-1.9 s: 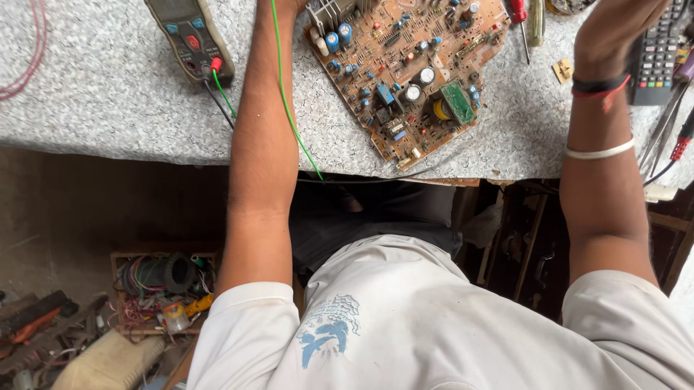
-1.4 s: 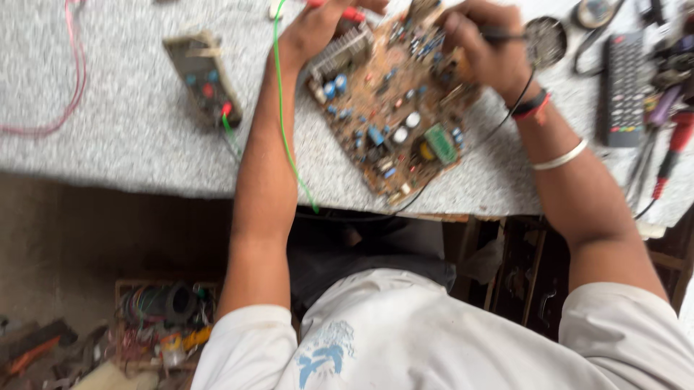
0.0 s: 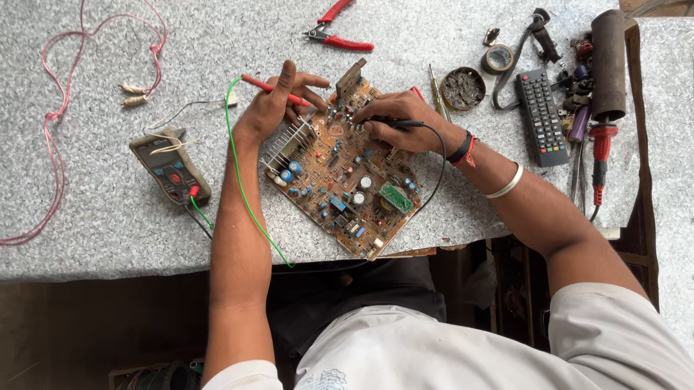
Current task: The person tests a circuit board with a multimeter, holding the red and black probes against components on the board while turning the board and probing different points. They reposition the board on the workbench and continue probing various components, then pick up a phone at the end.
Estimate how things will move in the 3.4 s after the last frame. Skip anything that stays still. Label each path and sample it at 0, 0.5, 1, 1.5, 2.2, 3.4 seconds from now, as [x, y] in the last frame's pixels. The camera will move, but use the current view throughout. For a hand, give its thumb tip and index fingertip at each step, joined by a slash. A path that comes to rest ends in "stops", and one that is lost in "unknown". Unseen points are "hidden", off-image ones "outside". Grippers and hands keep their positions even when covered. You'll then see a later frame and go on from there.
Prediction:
black multimeter probe: [397, 124] [399, 126] [400, 128] [400, 128] [397, 127] [417, 101]
red multimeter probe with green lead: [275, 91] [278, 89] [280, 88] [279, 90] [278, 90] [295, 98]
left hand: [283, 63]/[326, 86] [283, 62]/[325, 85] [287, 62]/[326, 86] [289, 67]/[323, 89] [298, 67]/[320, 87] [303, 78]/[317, 94]
right hand: [366, 127]/[356, 121] [368, 128]/[357, 122] [373, 131]/[359, 124] [369, 132]/[358, 124] [365, 128]/[356, 123] [384, 102]/[379, 104]

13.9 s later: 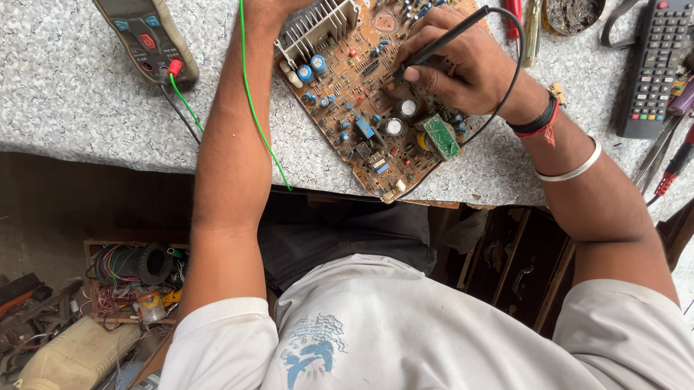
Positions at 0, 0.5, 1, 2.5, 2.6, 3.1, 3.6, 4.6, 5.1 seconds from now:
black multimeter probe: [445, 38] [444, 41] [440, 47] [426, 57] [426, 56] [425, 61] [474, 47] [471, 53] [467, 51]
right hand: [407, 76]/[403, 64] [407, 78]/[408, 65] [410, 81]/[407, 65] [402, 91]/[397, 76] [400, 92]/[398, 75] [401, 93]/[398, 76] [436, 41]/[434, 20] [429, 47]/[425, 34] [429, 43]/[428, 30]

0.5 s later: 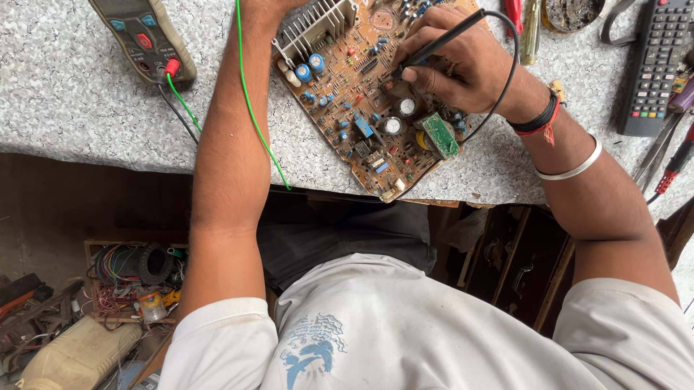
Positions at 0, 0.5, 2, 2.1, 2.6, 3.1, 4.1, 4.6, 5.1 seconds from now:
black multimeter probe: [442, 40] [439, 46] [424, 56] [424, 55] [424, 60] [473, 45] [470, 52] [466, 50] [457, 57]
right hand: [406, 77]/[406, 64] [408, 80]/[405, 64] [400, 90]/[396, 75] [399, 91]/[397, 74] [399, 92]/[396, 75] [434, 40]/[433, 18] [427, 45]/[423, 33] [428, 42]/[426, 29] [431, 39]/[428, 29]

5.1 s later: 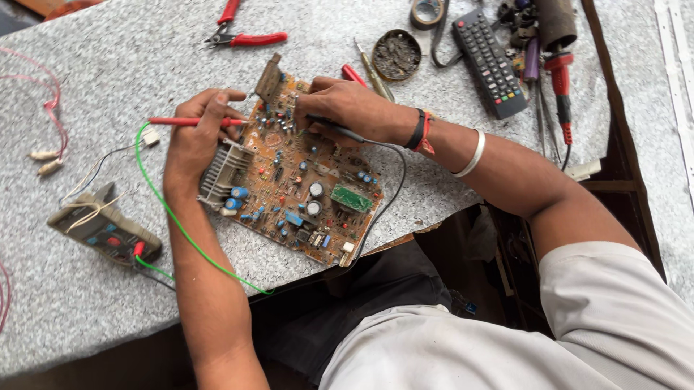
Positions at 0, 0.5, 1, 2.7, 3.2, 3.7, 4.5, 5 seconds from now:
black multimeter probe: [338, 129] [339, 129] [339, 128] [392, 32] [396, 35] [369, 59] [389, 83] [391, 77]
left hand: [224, 93]/[242, 99] [223, 93]/[242, 99] [226, 93]/[242, 99] [226, 90]/[243, 92] [226, 90]/[243, 93] [224, 94]/[242, 98] [222, 101]/[239, 115] [219, 102]/[239, 117]
right hand: [312, 128]/[305, 123] [309, 133]/[303, 126] [310, 129]/[304, 124] [345, 17]/[333, 21] [354, 15]/[329, 54] [325, 71]/[324, 79] [368, 111]/[360, 97] [364, 99]/[361, 95]

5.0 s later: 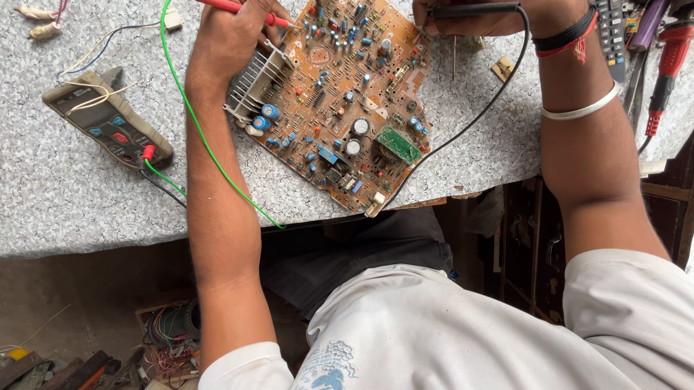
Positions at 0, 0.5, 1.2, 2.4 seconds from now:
black multimeter probe: [473, 10] [458, 14] [433, 21] [377, 77]
red multimeter probe with green lead: [245, 10] [260, 12] [279, 17] [218, 17]
left hand: outside/[282, 19] outside/[283, 16] [273, 9]/[283, 17] outside
right hand: [433, 31]/[429, 25] [403, 14]/[401, 18] [387, 52]/[380, 50] [363, 97]/[349, 81]

